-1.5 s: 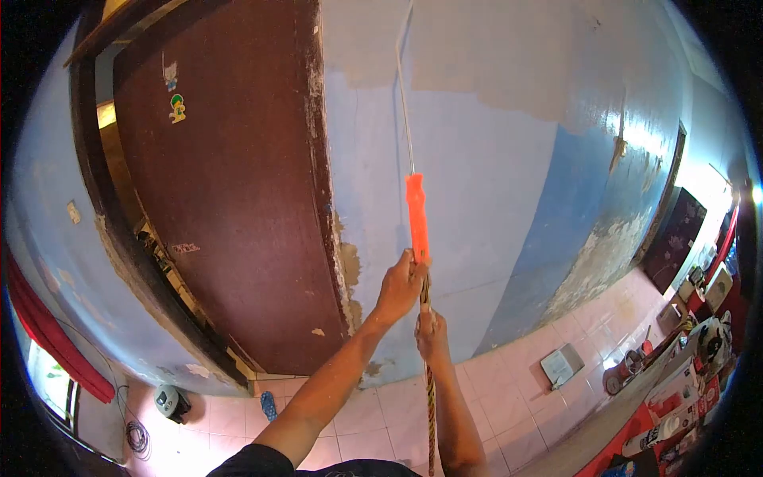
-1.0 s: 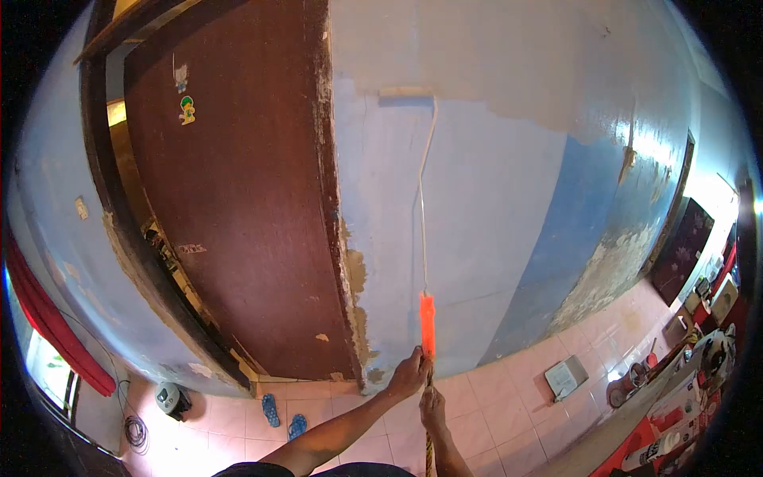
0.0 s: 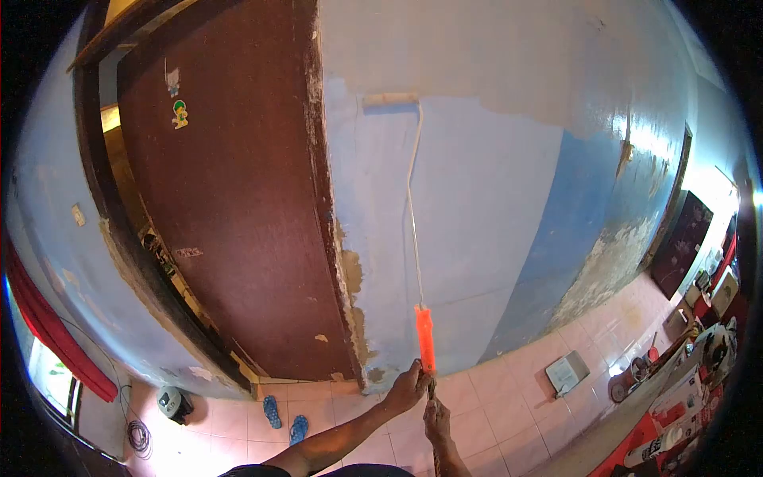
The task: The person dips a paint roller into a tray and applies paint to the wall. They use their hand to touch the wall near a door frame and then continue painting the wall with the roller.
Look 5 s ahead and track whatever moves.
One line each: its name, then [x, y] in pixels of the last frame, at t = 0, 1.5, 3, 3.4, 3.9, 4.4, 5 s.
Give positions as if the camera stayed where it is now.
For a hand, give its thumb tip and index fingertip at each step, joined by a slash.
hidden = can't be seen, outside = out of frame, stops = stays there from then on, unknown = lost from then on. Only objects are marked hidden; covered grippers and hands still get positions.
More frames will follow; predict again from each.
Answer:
paint roller with orange handle on striped pole: [426, 340] [427, 220] [432, 268] [428, 268] [432, 168] [410, 296] [393, 197]
left hand: [432, 373]/[425, 369] [439, 264]/[432, 269] [438, 309]/[434, 310] [435, 310]/[428, 312] [450, 217]/[437, 221] [416, 339]/[408, 339] [402, 249]/[397, 256]
right hand: [431, 400]/[426, 405] [441, 314]/[436, 336] [438, 349]/[433, 366] [434, 351]/[428, 366] [443, 282]/[444, 307] [414, 377]/[407, 391] [401, 307]/[400, 329]

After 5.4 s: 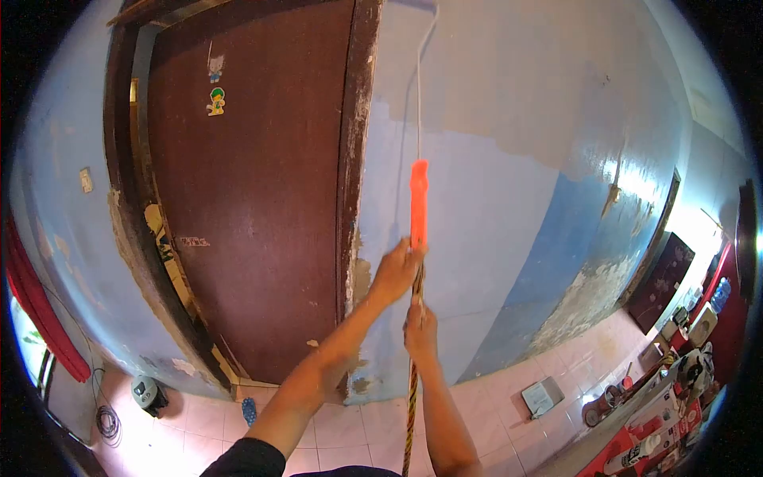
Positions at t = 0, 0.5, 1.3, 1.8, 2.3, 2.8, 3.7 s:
paint roller with orange handle on striped pole: [418, 205] [414, 206] [405, 207] [510, 292] [513, 394] [526, 379] [533, 382]
left hand: [423, 246]/[417, 251] [417, 248]/[411, 255] [406, 247]/[402, 259] [384, 400]/[385, 374] [244, 459]/[236, 454] [405, 432]/[395, 431] [423, 436]/[414, 436]
right hand: [417, 298]/[411, 318] [407, 300]/[401, 316] [395, 297]/[389, 313] [441, 353]/[419, 362] [478, 413]/[465, 417] [460, 418]/[455, 420] [470, 420]/[464, 424]

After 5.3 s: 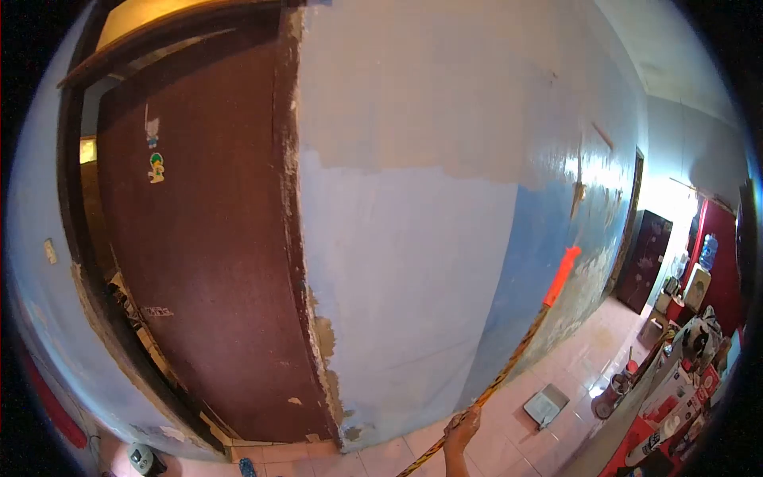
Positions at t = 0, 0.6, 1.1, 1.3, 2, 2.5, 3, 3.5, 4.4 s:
paint roller with orange handle on striped pole: [560, 277] [458, 309] [459, 323] [451, 262] [457, 278] [458, 230] [442, 254] [443, 244] [428, 312]
left hand: outside/[367, 476] [473, 339]/[463, 328] [477, 345]/[471, 338] [473, 326]/[463, 313] [477, 323]/[468, 314] [481, 335]/[473, 322] [460, 338]/[453, 328] [462, 356]/[456, 347] [441, 361]/[438, 353]
right hand: [483, 408]/[468, 414] [452, 442]/[445, 445] [469, 438]/[466, 437] [469, 403]/[467, 413] [479, 408]/[476, 418] [485, 379]/[479, 388] [467, 400]/[464, 406] [479, 387]/[474, 392] [455, 431]/[458, 433]

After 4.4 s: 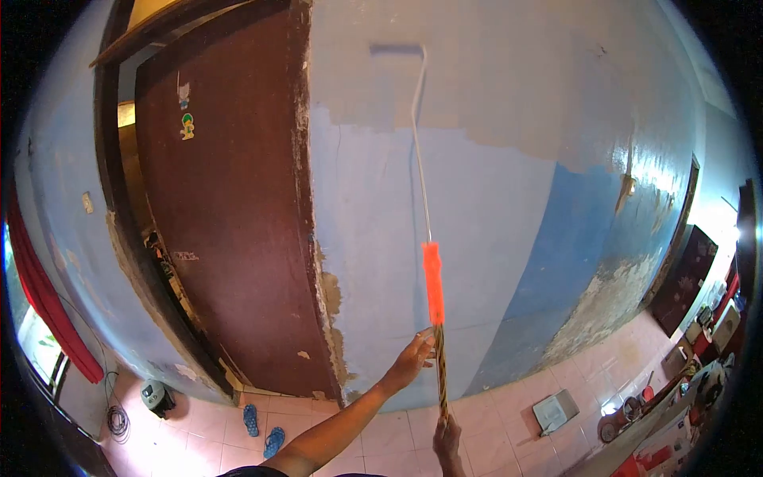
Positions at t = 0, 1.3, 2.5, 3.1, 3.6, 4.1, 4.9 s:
paint roller with orange handle on striped pole: [434, 284] [377, 171] [372, 332] [364, 341] [363, 311] [436, 347] [518, 138]
left hand: [430, 338]/[434, 329] [391, 326]/[404, 317] [370, 371]/[378, 373] [363, 378]/[371, 384] [360, 356]/[370, 360] [431, 390]/[433, 391] [452, 364]/[453, 358]
right hand: [437, 418]/[441, 421] [396, 362]/[398, 371] [382, 452]/[387, 453] [377, 463]/[387, 457] [373, 441]/[380, 441] [414, 460]/[414, 459] [502, 329]/[490, 346]

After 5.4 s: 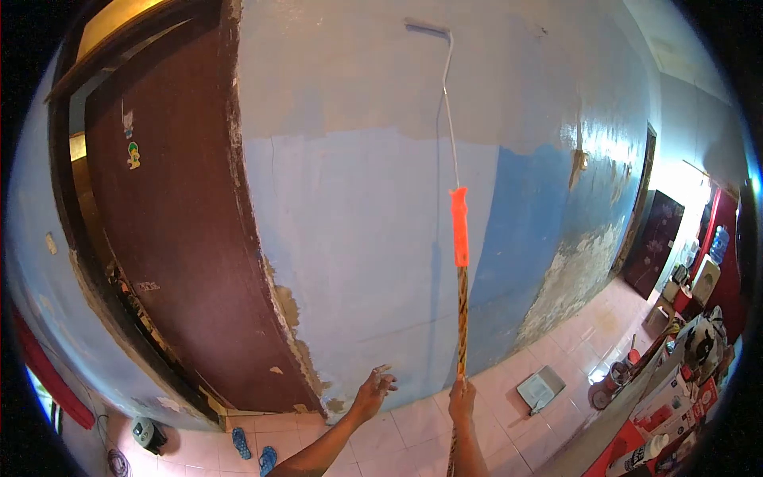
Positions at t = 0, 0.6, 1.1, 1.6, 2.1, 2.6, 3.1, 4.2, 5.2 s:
paint roller with orange handle on striped pole: [460, 228] [457, 201] [482, 177] [485, 120] [476, 255] [496, 169] [519, 249] [480, 410] [479, 406]
left hand: [387, 374]/[391, 366] [368, 389]/[372, 380] [360, 399]/[364, 391] [376, 405]/[380, 396] [371, 405]/[372, 400] [368, 411]/[370, 405] [378, 445]/[374, 433] outside outside
right hand: [458, 374]/[454, 387] [444, 359]/[435, 377] [460, 354]/[470, 335] [489, 288]/[482, 310] [462, 386]/[458, 399] [486, 328]/[487, 330] [453, 392]/[441, 405] [421, 444]/[412, 450] [424, 452]/[418, 452]

